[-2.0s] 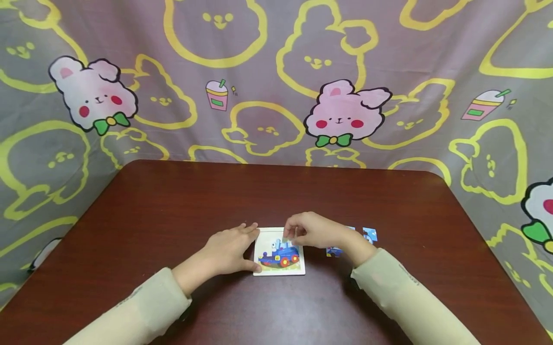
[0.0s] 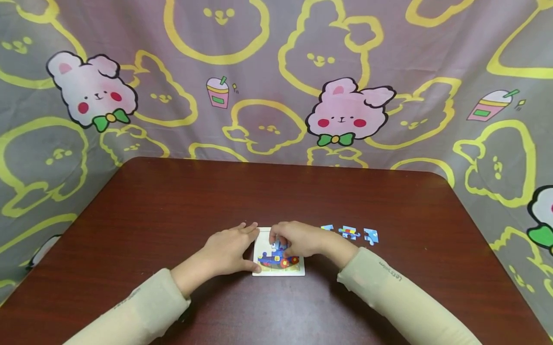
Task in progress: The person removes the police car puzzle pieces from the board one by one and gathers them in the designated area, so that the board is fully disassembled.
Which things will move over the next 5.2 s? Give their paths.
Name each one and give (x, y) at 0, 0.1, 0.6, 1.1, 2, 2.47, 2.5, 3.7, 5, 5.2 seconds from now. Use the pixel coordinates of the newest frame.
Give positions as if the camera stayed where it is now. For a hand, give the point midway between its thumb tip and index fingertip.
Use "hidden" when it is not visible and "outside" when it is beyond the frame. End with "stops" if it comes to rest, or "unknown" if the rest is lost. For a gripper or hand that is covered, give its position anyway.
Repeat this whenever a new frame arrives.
blue puzzle piece with eye and yellow tab: (277, 249) (278, 250) (278, 248) (276, 247) (286, 242) (312, 238) (313, 238) (353, 250) (353, 256) (353, 256)
right hand: (278, 252) (277, 252) (278, 251) (275, 248) (284, 240) (310, 234) (311, 234) (352, 246) (316, 240) (300, 246)

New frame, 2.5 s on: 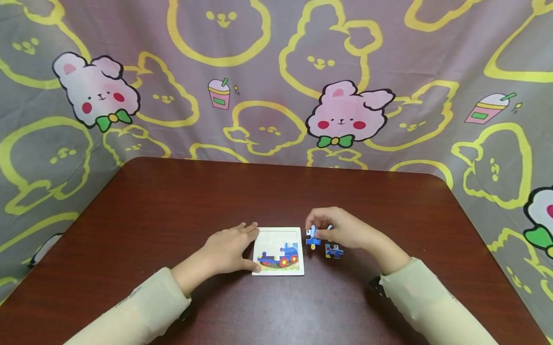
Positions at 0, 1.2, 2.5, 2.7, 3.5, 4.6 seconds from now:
blue puzzle piece with eye and yellow tab: (313, 238) (352, 250) stops
right hand: (311, 234) (350, 246) (315, 240) (299, 246) (285, 258) (286, 257)

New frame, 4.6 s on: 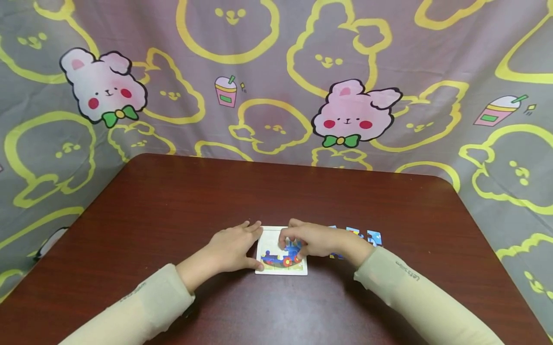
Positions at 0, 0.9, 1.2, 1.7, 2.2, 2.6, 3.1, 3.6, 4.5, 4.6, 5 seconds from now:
blue puzzle piece with car window: (294, 247) (291, 247) (291, 246) (297, 244) (313, 235) (333, 232) (363, 232) (377, 236) (380, 252) stops
right hand: (290, 256) (289, 250) (288, 249) (294, 243) (309, 233) (330, 231) (360, 230) (372, 235) (375, 250) stops

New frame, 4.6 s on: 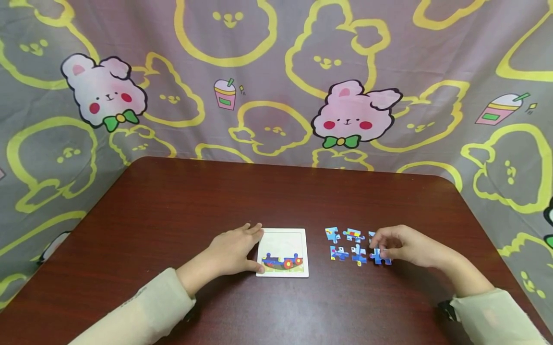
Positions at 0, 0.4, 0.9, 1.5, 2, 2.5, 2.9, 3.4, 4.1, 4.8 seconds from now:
right hand: (375, 253) (375, 254) (379, 253) (356, 243) (310, 244) (279, 254) (273, 259) stops

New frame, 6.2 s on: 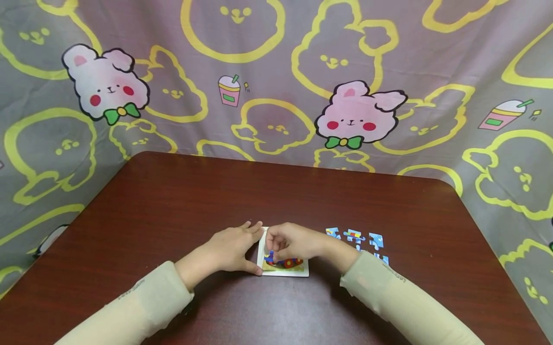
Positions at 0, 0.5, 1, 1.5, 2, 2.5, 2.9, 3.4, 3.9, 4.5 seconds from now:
yellow corner puzzle piece with car bumper: (271, 261) (274, 260) (289, 258) (306, 260) (325, 265) (339, 274) (342, 276) stops
right hand: (272, 258) (277, 254) (291, 254) (310, 255) (328, 260) (342, 268) (343, 271) (345, 266) (332, 255) (294, 261)

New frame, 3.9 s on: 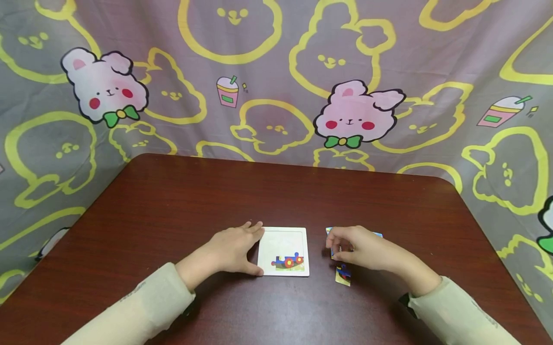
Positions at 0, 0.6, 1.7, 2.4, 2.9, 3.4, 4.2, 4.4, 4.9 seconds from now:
puzzle edge piece with red wheel: (285, 264) (285, 264) (284, 265) (283, 263) (282, 265) (281, 267) (297, 267) (304, 267) (331, 266)
right hand: (332, 255) (294, 261) (292, 264) (290, 261) (287, 264) (285, 264) (303, 263) (312, 262) (336, 264)

